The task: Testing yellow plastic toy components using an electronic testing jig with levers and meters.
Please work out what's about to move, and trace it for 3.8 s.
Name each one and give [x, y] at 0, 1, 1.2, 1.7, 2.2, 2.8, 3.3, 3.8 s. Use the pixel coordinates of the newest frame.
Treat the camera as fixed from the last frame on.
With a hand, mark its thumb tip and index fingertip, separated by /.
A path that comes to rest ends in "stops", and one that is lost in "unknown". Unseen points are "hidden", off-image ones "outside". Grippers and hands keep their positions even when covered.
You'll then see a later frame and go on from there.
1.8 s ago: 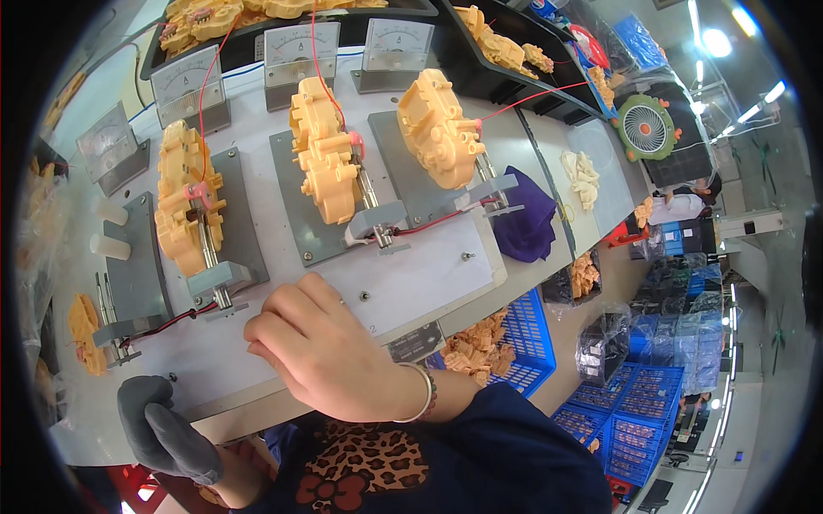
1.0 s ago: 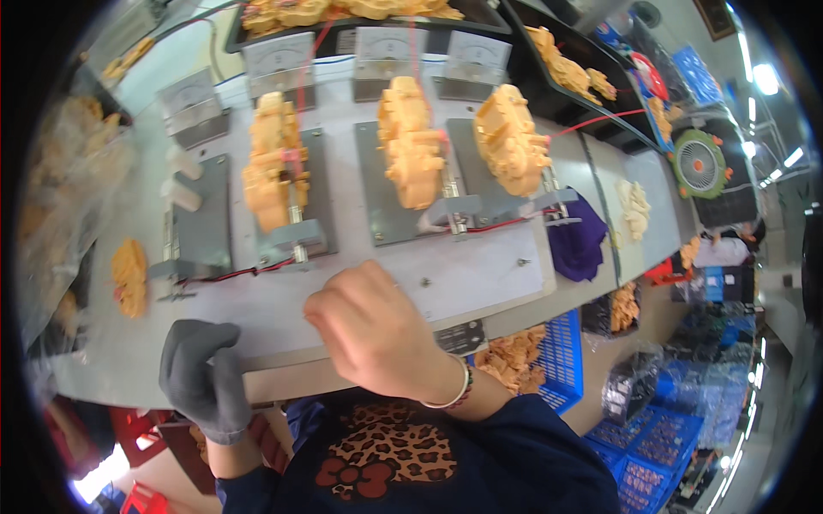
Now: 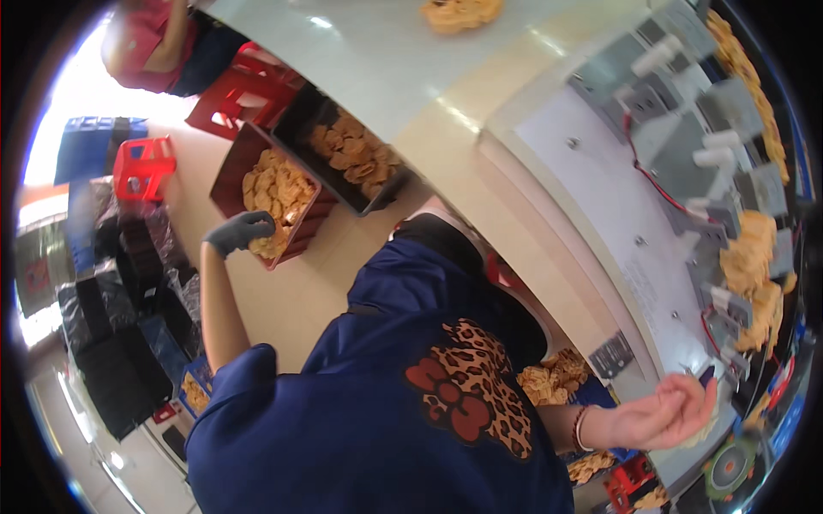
yellow plastic toy gearbox: [267, 239] [379, 205] [323, 218] [399, 135] [407, 119] [663, 19] [659, 53] [663, 59]
left hand: [272, 227]/[272, 228] [328, 211]/[346, 189] [274, 234]/[294, 213] [347, 130]/[372, 125] [357, 109]/[382, 106] [697, 25]/[679, 13] [681, 89]/[678, 67] [399, 7]/[440, 4]
right hand: [682, 394]/[716, 377] [582, 413]/[598, 397] [538, 363]/[546, 351] [577, 281]/[609, 240] [555, 214]/[642, 144] [567, 160]/[655, 108] [575, 187]/[653, 126] [577, 159]/[592, 147]

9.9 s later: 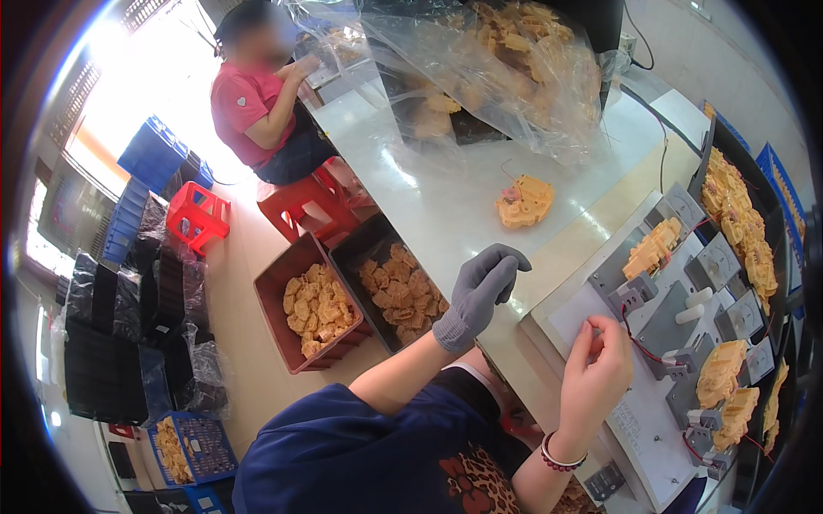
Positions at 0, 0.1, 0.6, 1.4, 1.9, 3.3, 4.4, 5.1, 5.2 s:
right hand: [590, 328]/[593, 326] [590, 329]/[593, 326] [592, 329]/[595, 328] [592, 326]/[594, 328] [598, 324]/[599, 325] [589, 335]/[592, 335] [548, 307]/[569, 297] [578, 335]/[634, 300] [573, 348]/[621, 300]

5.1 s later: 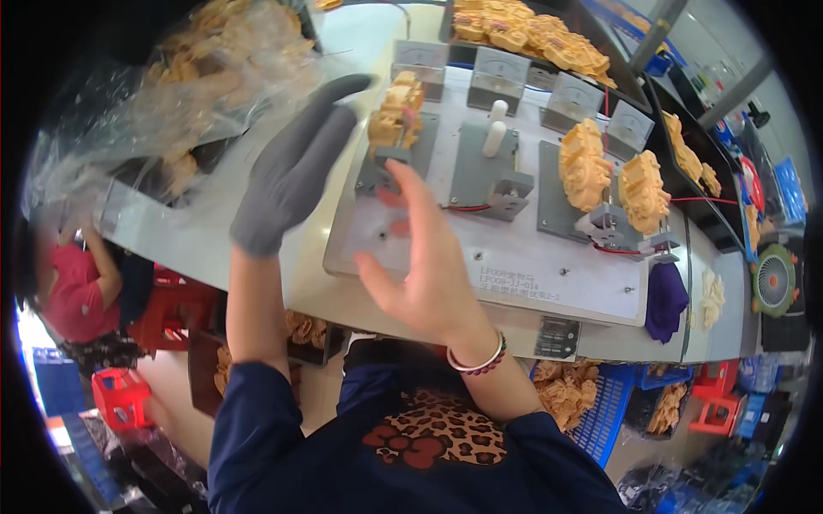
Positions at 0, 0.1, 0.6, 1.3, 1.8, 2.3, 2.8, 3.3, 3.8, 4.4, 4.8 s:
yellow plastic toy gearbox: [395, 116] [394, 99] [242, 399] hidden hidden hidden hidden hidden hidden hidden hidden
yellow plastic toy gearbox: [584, 164] [584, 164] [584, 164] [584, 164] [584, 164] [584, 164] [584, 164] [584, 164] [584, 164] [542, 16] hidden
left hand: [334, 129]/[346, 101] [413, 118]/[400, 108] [239, 393]/[238, 390] [409, 260]/[411, 245] [394, 249]/[401, 232] [413, 249]/[412, 228] [414, 247]/[410, 228] [411, 245]/[407, 227] [420, 255]/[426, 225] [554, 22]/[546, 16] [547, 163]/[544, 124]
right hand: [378, 248]/[399, 175] [380, 263]/[382, 188] [482, 292]/[508, 221] [481, 269]/[486, 256] [569, 284]/[572, 272] [576, 292]/[582, 278] [586, 284]/[590, 278] [581, 281]/[586, 273] [575, 274]/[607, 241] [569, 264]/[609, 220] [621, 290]/[629, 288]

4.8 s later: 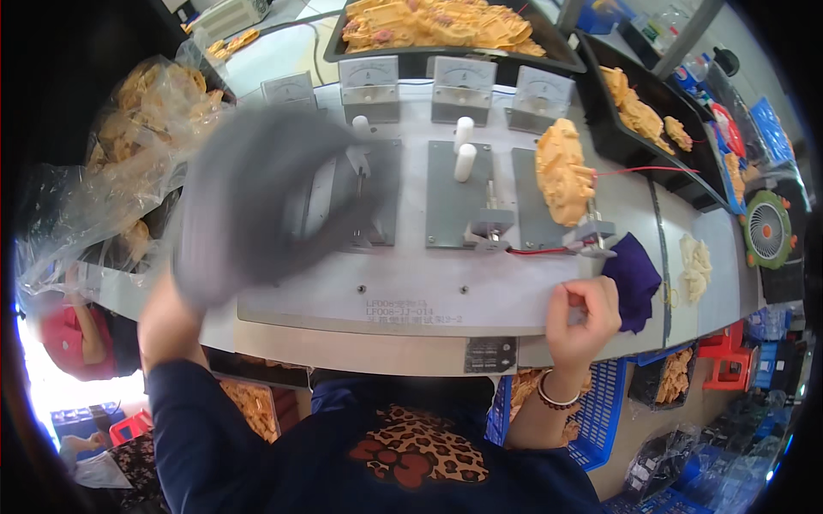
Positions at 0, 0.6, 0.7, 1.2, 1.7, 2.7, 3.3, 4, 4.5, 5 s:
yellow plastic toy gearbox: [564, 171] [564, 171] [564, 171] [564, 171] [564, 171] outside hidden hidden hidden hidden
yellow plastic toy gearbox: [204, 236] [204, 236] [204, 236] [204, 236] [204, 236] [204, 236] [204, 236] [205, 181] [236, 153] [238, 150]
left hand: [370, 193]/[360, 147] [241, 277]/[253, 273] [242, 280]/[253, 274] [241, 285]/[252, 278] [372, 258]/[356, 197] outside [196, 237]/[179, 214] [207, 201]/[196, 161] [218, 153]/[248, 133] [249, 181]/[268, 154]
right hand: [557, 289]/[565, 287] [573, 300]/[579, 296] [576, 300]/[581, 296] [575, 293]/[578, 288] [560, 287]/[590, 259] [538, 284]/[568, 244] [453, 385]/[473, 354] [279, 317]/[244, 267] stops

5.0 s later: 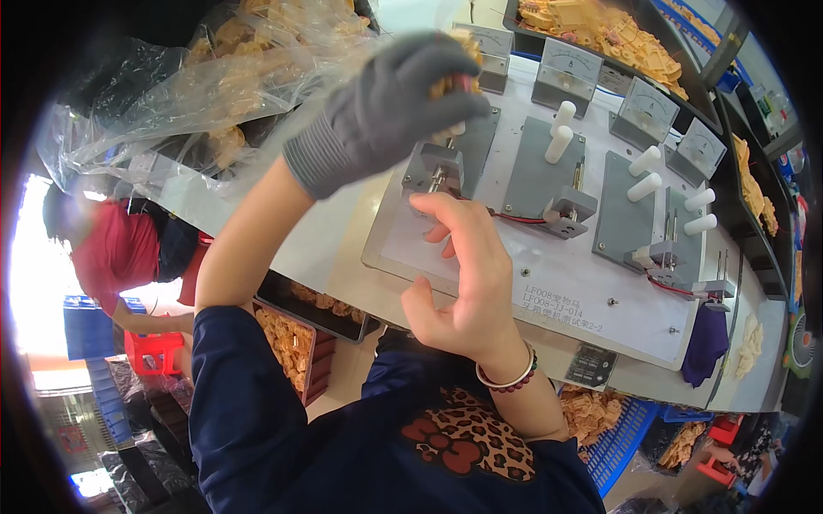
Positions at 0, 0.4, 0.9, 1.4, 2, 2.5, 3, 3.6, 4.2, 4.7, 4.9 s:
yellow plastic toy gearbox: [458, 75] [450, 105] stops
yellow plastic toy gearbox: hidden hidden hidden [294, 199] [562, 58] [555, 137] [562, 141] stops
yellow plastic toy gearbox: hidden hidden hidden hidden hidden hidden hidden [232, 150] [274, 192] [245, 133] [298, 111]
left hand: [436, 112]/[481, 95] [377, 139]/[400, 113] [261, 83]/[246, 73] [255, 172]/[295, 149] [605, 34]/outside [595, 203]/[616, 183] [239, 121]/[237, 109] [228, 129]/[225, 113] [241, 201]/[237, 163] [262, 171]/[262, 76] [284, 145]/[299, 63]
right hand: [435, 277]/[422, 204] [444, 304]/[464, 224] [509, 362]/[496, 349] [584, 301]/[605, 262] [532, 294]/[552, 248] [533, 299]/[562, 241] [616, 381]/[630, 357] [624, 386]/[630, 371] [604, 379]/[607, 368] [626, 312]/[663, 275] [628, 294]/[676, 258]

